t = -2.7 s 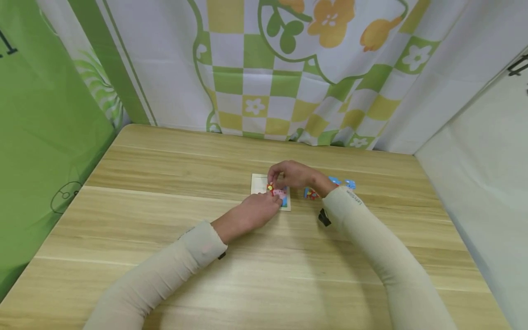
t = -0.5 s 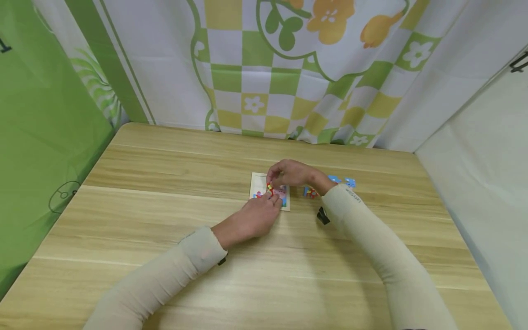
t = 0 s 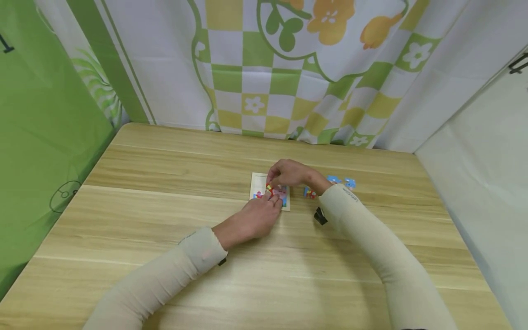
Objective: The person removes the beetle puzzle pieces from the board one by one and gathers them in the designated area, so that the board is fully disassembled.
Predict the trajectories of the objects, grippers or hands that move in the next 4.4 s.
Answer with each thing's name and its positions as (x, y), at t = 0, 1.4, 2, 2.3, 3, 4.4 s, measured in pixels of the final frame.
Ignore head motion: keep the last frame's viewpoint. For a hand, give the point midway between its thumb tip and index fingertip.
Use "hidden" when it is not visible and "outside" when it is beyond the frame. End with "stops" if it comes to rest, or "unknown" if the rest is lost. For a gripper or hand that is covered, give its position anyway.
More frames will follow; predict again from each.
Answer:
red and yellow puzzle piece: (270, 189) (304, 185) (335, 197) (335, 197) (335, 196) hidden
right hand: (274, 184) (308, 178) (335, 189) (335, 190) (335, 189) (287, 195)

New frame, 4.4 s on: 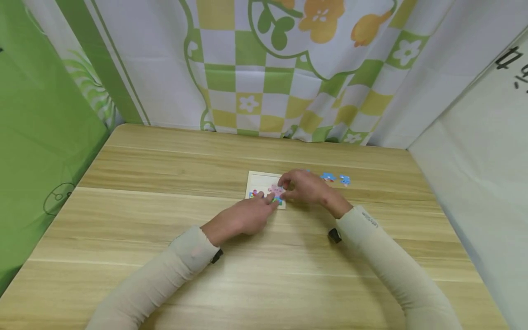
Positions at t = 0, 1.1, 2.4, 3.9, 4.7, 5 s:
pink puzzle piece: (277, 190) (277, 188) (349, 196) hidden hidden hidden
right hand: (283, 192) (288, 183) (355, 191) (316, 185) (268, 186) (265, 188)

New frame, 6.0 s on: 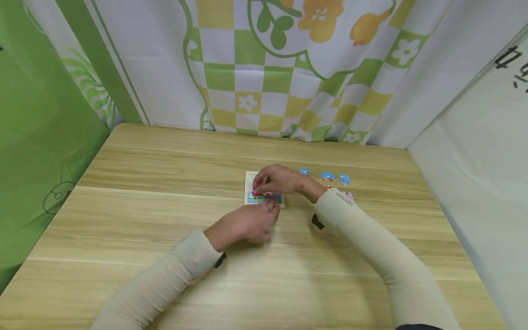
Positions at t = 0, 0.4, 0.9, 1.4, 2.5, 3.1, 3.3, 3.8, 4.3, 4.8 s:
blue, green and red corner puzzle piece: (255, 196) (255, 197) (256, 196) (256, 195) (262, 195) (260, 195) (259, 195) (254, 193) (272, 185) (299, 197)
right hand: (259, 191) (259, 190) (260, 190) (260, 191) (263, 188) (262, 188) (262, 188) (259, 187) (275, 179) (300, 189)

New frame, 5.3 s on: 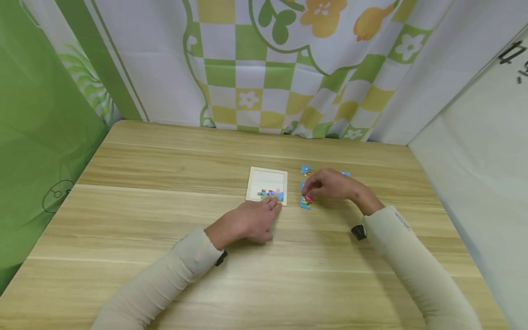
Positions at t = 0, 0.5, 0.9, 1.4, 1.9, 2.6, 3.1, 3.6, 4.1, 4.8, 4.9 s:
right hand: (309, 194) (311, 194) (311, 194) (310, 198) (308, 193) (287, 182) (272, 184) (267, 185) stops

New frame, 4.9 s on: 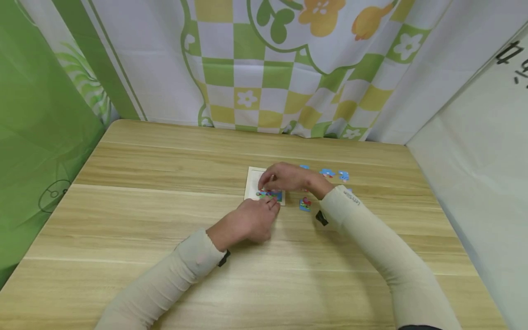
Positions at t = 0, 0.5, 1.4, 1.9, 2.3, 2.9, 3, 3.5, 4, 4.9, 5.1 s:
green and blue edge puzzle piece: (265, 193) (266, 194) (301, 190) (323, 205) (328, 209) (329, 209) (329, 209) (329, 209) (329, 209) hidden hidden
left hand: (277, 214) (278, 214) (278, 214) (278, 213) (278, 214) (278, 214) (278, 214) (279, 214) (279, 215) (262, 208) (261, 209)
right hand: (266, 188) (267, 187) (301, 184) (322, 197) (328, 201) (327, 201) (327, 201) (311, 194) (290, 194) (283, 198) (284, 197)

